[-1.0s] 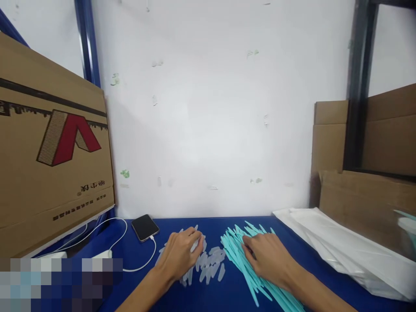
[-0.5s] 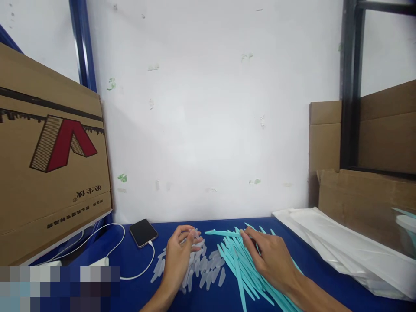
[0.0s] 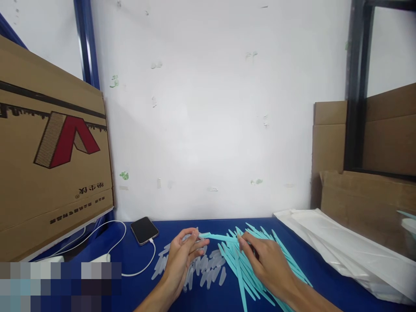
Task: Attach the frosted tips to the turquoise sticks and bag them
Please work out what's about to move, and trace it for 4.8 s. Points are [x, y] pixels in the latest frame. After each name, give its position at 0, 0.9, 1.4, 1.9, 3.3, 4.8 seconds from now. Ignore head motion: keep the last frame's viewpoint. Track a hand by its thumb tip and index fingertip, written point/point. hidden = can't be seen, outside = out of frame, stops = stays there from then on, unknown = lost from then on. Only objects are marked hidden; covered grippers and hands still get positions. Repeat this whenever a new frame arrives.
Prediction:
turquoise stick: [222, 237] [232, 226] [229, 234] [227, 234] [227, 241] [294, 245]
left hand: [200, 229]/[196, 232] [193, 226]/[190, 234] [195, 229]/[192, 236] [195, 226]/[191, 231] [201, 233]/[200, 241] [219, 274]/[220, 277]
right hand: [240, 242]/[243, 255] [245, 233]/[240, 238] [243, 238]/[233, 231] [239, 235]/[232, 233] [237, 241]/[230, 243] [282, 233]/[285, 235]

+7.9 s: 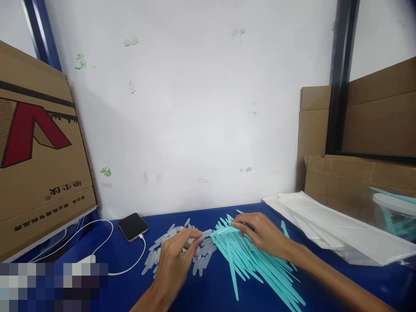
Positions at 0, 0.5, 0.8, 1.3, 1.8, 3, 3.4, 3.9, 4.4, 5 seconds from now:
turquoise stick: [231, 230] [232, 228] [231, 228] [230, 230] [231, 239] [279, 220] hidden hidden hidden hidden
frosted tip: [205, 234] [205, 232] [205, 233] [208, 236] [212, 241] [262, 217] hidden hidden hidden hidden
turquoise stick: hidden hidden hidden hidden hidden hidden [244, 220] [229, 236] [228, 240] [226, 249]
frosted tip: hidden hidden hidden hidden hidden hidden [206, 254] [206, 237] [209, 244] [217, 249]
left hand: [200, 238]/[202, 239] [199, 236]/[201, 236] [200, 237]/[201, 237] [204, 241]/[206, 240] [206, 246]/[214, 239] [205, 248]/[207, 246] [205, 257]/[209, 259] [200, 239]/[206, 237] [204, 244]/[212, 242] [211, 252]/[220, 249]
right hand: [235, 222]/[234, 233] [236, 221]/[233, 231] [237, 220]/[234, 231] [234, 223]/[234, 236] [230, 232]/[233, 248] [286, 226]/[286, 229] [242, 224]/[245, 223] [233, 234]/[242, 246] [232, 238]/[241, 251] [228, 247]/[233, 261]

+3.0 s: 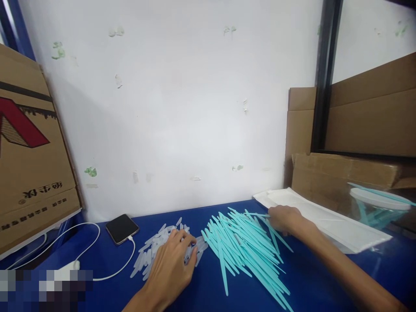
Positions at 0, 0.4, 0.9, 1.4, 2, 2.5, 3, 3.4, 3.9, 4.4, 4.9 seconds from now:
turquoise stick: hidden [234, 218] [220, 234] [218, 238] [216, 247] [244, 213] hidden hidden hidden hidden hidden
frosted tip: hidden [197, 253] [197, 236] [200, 243] [207, 248] hidden hidden hidden hidden hidden hidden
turquoise stick: hidden hidden hidden hidden hidden hidden hidden hidden hidden [229, 236] [216, 226]
turquoise stick: [223, 267] [223, 267] [223, 267] [223, 267] [223, 267] [223, 267] [223, 267] [223, 267] [240, 275] hidden hidden
left hand: [195, 247]/[198, 245] [196, 256]/[199, 258] [191, 239]/[197, 237] [194, 243]/[203, 241] [201, 251]/[211, 247] [193, 248]/[198, 243] [195, 254]/[206, 249] [184, 258]/[198, 253] [193, 247]/[198, 250] [191, 242]/[197, 242] [188, 238]/[195, 235]
right hand: [274, 221]/[274, 224] [232, 222]/[236, 221] [223, 232]/[232, 243] [223, 236]/[231, 248] [218, 245]/[223, 259] [244, 211]/[246, 216] unknown

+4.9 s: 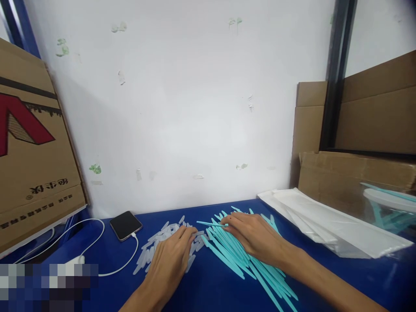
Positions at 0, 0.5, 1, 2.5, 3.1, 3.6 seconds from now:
turquoise stick: [219, 225] [219, 231] [219, 240] hidden hidden hidden
left hand: [190, 237]/[197, 234] [193, 238]/[201, 233] [200, 242]/[208, 233] [188, 248]/[193, 259] [190, 242]/[194, 246] [189, 241]/[200, 235]
right hand: [228, 228]/[222, 228] [234, 227]/[221, 228] [223, 243]/[215, 240] [242, 225]/[246, 224] [242, 218]/[246, 221] [246, 221]/[249, 222]

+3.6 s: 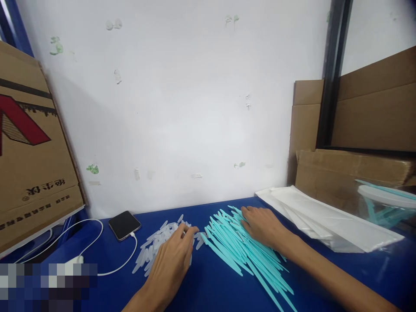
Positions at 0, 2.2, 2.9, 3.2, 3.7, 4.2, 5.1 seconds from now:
turquoise stick: hidden hidden [247, 213] [247, 209] [227, 208] [220, 216] [217, 221]
left hand: [187, 239]/[198, 233] [195, 249]/[200, 250] [192, 241]/[196, 246] [189, 238]/[193, 242] [185, 234]/[189, 236] [182, 232]/[186, 237] [192, 233]/[197, 236]
right hand: [244, 219]/[247, 219] [268, 215]/[267, 217] [259, 216]/[253, 220] [261, 210]/[255, 215] [250, 213]/[228, 207] [234, 218]/[220, 215] [229, 220]/[218, 219]

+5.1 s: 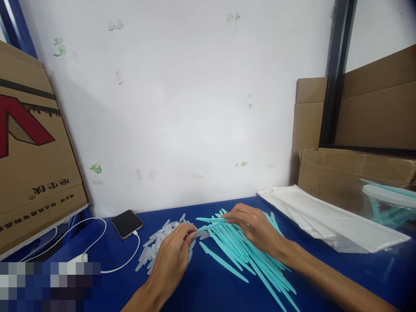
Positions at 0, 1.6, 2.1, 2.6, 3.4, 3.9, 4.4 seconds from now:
turquoise stick: [219, 220] [255, 197] hidden hidden hidden hidden hidden
turquoise stick: hidden hidden hidden [265, 205] [223, 225] [217, 229] [215, 228]
left hand: [193, 232]/[199, 235] [195, 241]/[200, 239] [191, 243]/[194, 246] [192, 244]/[194, 248] [194, 229]/[193, 228] [196, 225]/[190, 231] [194, 224]/[190, 230]
right hand: [231, 219]/[220, 218] [258, 198]/[258, 201] unknown

